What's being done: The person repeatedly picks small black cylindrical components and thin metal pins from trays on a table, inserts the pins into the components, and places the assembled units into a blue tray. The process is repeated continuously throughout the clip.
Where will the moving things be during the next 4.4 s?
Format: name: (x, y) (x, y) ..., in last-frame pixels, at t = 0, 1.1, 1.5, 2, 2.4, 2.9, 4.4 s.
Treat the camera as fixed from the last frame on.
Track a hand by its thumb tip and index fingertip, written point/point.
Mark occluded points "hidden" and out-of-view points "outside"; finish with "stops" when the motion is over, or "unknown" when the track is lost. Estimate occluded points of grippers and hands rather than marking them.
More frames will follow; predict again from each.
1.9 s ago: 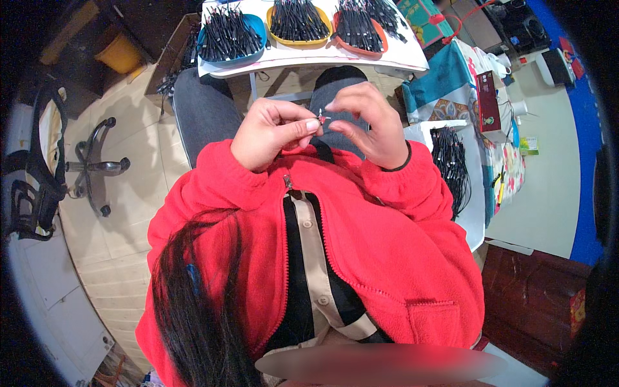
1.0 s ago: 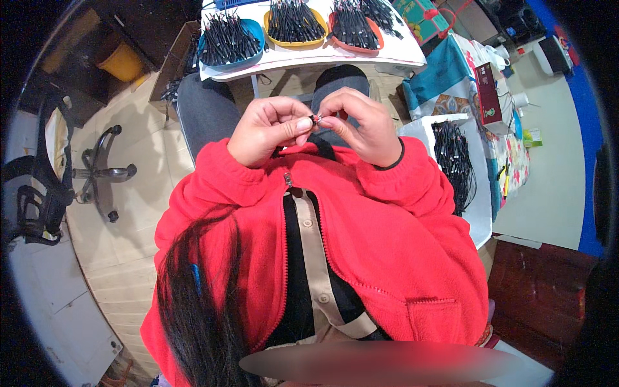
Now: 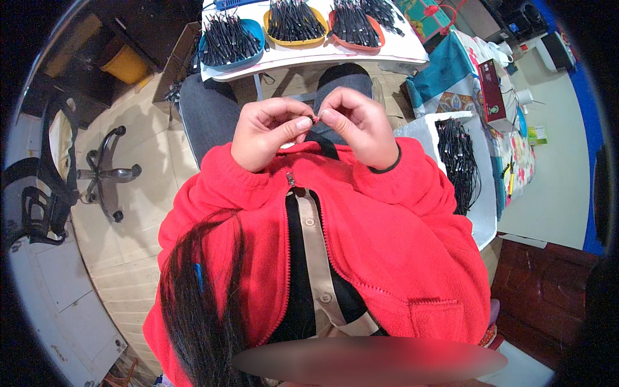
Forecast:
black multi-head cable bundle: (313, 119) (305, 118) (314, 126) (310, 112) (295, 79) (293, 26) outside
left hand: (307, 123)/(313, 117) (295, 117)/(305, 111) (302, 123)/(314, 125) (304, 115)/(310, 110) (289, 83)/(294, 81) (294, 27)/(296, 27) outside
right hand: (322, 118)/(325, 115) (326, 122)/(332, 104) (322, 127)/(329, 119) (319, 109)/(324, 110) (308, 79)/(309, 63) (329, 35)/(330, 32) (296, 80)/(296, 75)

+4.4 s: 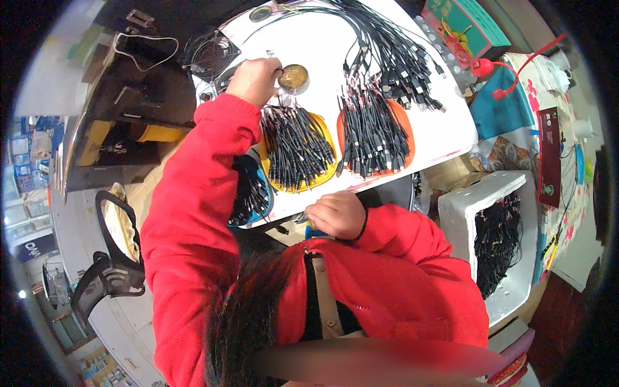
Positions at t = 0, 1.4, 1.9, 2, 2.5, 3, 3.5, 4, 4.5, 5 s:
black multi-head cable bundle: (279, 77) (213, 83) (251, 201) (286, 222) (535, 310) (508, 211) hidden hidden hidden hidden
short black connector cable: hidden hidden hidden hidden hidden hidden (228, 153) (221, 180) (262, 231) (267, 232)
short black connector cable: hidden hidden hidden hidden hidden hidden hidden (311, 137) (291, 204) (284, 235)
left hand: (278, 72)/(277, 71) (209, 86)/(207, 80) (249, 208)/(238, 202) (278, 232)/(272, 224) (281, 214)/(282, 193) (226, 199)/(223, 192) (243, 158)/(235, 163) (211, 170)/(215, 168) (247, 196)/(256, 190) (257, 221)/(268, 218)
right hand: (313, 219)/(313, 213) (313, 211)/(313, 209) (309, 219)/(297, 196) (297, 238)/(287, 202) (535, 318)/(530, 294) (508, 206)/(512, 209) (341, 169)/(344, 165) (315, 137)/(322, 135) (294, 209)/(300, 204) (281, 243)/(289, 237)

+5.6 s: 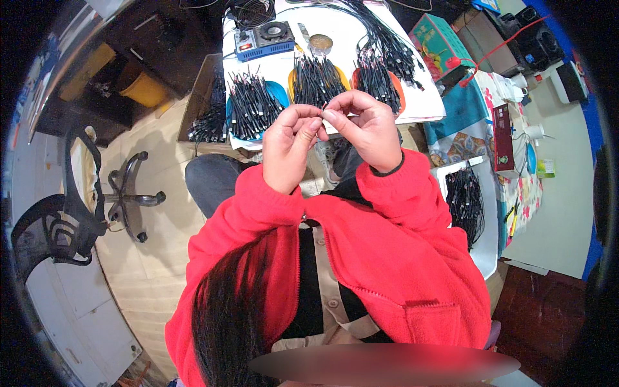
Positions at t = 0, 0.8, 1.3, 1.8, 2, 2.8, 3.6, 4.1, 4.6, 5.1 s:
short black connector cable: (318, 131) (317, 131) (314, 165) (323, 132) (329, 131) (319, 127) (328, 114) (318, 163) (319, 154) (316, 158)
short black connector cable: (323, 120) (320, 131) (314, 165) (326, 129) (331, 130) (319, 127) (328, 114) (318, 163) (319, 154) (316, 158)
short black connector cable: hidden hidden hidden hidden hidden (362, 119) (341, 112) (336, 126) (322, 157) (316, 158)
left hand: (317, 120)/(321, 115) (315, 123)/(317, 117) (318, 128)/(328, 129) (322, 132)/(330, 127) (327, 133)/(334, 128) (317, 103)/(324, 98) (328, 117)/(333, 112) (329, 126)/(337, 127) (330, 127)/(336, 132) (328, 131)/(335, 135)
right hand: (329, 115)/(328, 110) (323, 124)/(330, 123) (328, 121)/(325, 114) (335, 118)/(326, 117) (337, 120)/(324, 119) (368, 98)/(369, 96) (346, 113)/(346, 106) (345, 115)/(339, 114) (398, 67)/(401, 68) (415, 54)/(418, 50)

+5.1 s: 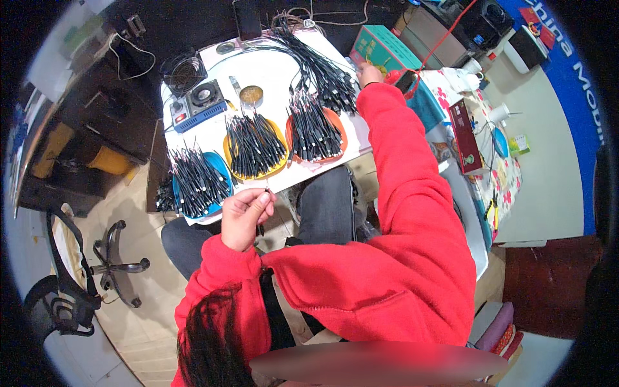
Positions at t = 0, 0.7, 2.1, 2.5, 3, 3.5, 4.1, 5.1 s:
short black connector cable: (261, 225) (289, 201) (272, 295) (272, 282) (275, 291) (278, 295) stops
short black connector cable: (261, 225) (289, 201) (272, 295) hidden hidden hidden hidden hidden
short black connector cable: (261, 225) (289, 201) (272, 295) hidden hidden hidden hidden hidden
long black USB cable: (356, 68) (339, 157) (281, 254) (269, 247) (275, 252) (278, 259) (279, 259) (292, 267)
left hand: (267, 196)/(275, 198) (290, 168)/(298, 168) (274, 263)/(285, 266) (269, 248)/(281, 237) (271, 255)/(282, 249) (273, 264)/(285, 263) (278, 264)/(287, 260) (287, 272)/(298, 268)
right hand: (356, 74)/(359, 69) (336, 125)/(338, 123) (287, 240)/(284, 233) (280, 247)/(278, 245) (288, 248)/(283, 245) (294, 255)/(287, 255) (291, 262)/(289, 257) (298, 262)/(286, 254)

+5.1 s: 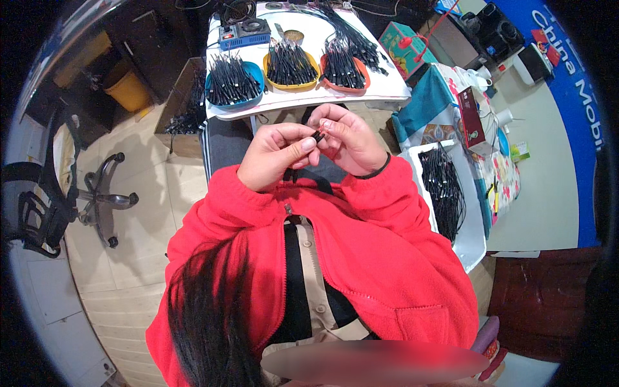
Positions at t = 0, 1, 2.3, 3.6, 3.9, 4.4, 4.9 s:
short black connector cable: (292, 174) (289, 175) (279, 184) hidden hidden hidden (291, 184)
long black USB cable: (317, 136) (317, 138) (315, 147) (318, 143) (319, 145) (320, 149) (319, 155)
left hand: (310, 142)/(321, 142) (310, 137)/(320, 139) (310, 150)/(314, 157) (318, 151)/(318, 147) stops
right hand: (327, 124)/(314, 121) (322, 127)/(310, 117) (336, 143)/(333, 122) (327, 142)/(328, 140) (330, 144)/(330, 139) (331, 145)/(332, 144) (333, 153)/(336, 146)

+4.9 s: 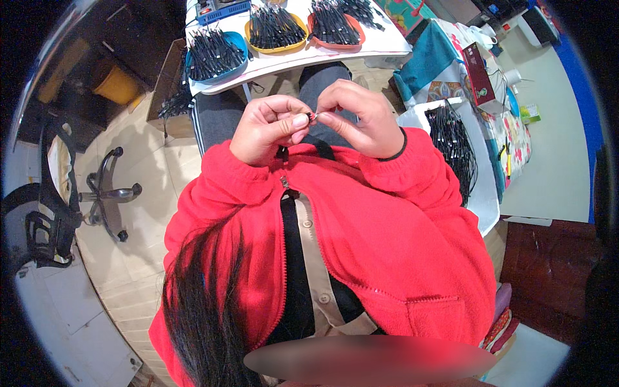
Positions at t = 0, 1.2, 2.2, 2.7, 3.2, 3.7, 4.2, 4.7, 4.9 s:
short black connector cable: (282, 153) (289, 174) (287, 164) hidden hidden hidden hidden hidden hidden
long black USB cable: (311, 117) (314, 122) (310, 120) (306, 106) (281, 48) (247, 109) (246, 114) outside outside
left hand: (302, 116)/(309, 114) (304, 120)/(314, 124) (303, 121)/(311, 117) (304, 111)/(306, 109) (277, 53)/(277, 45) outside (267, 7)/(271, 5) outside outside
right hand: (326, 114)/(329, 106) (331, 124)/(333, 115) (323, 118)/(326, 113) (322, 106)/(325, 95) (318, 81)/(314, 83) (315, 92)/(320, 92) stops

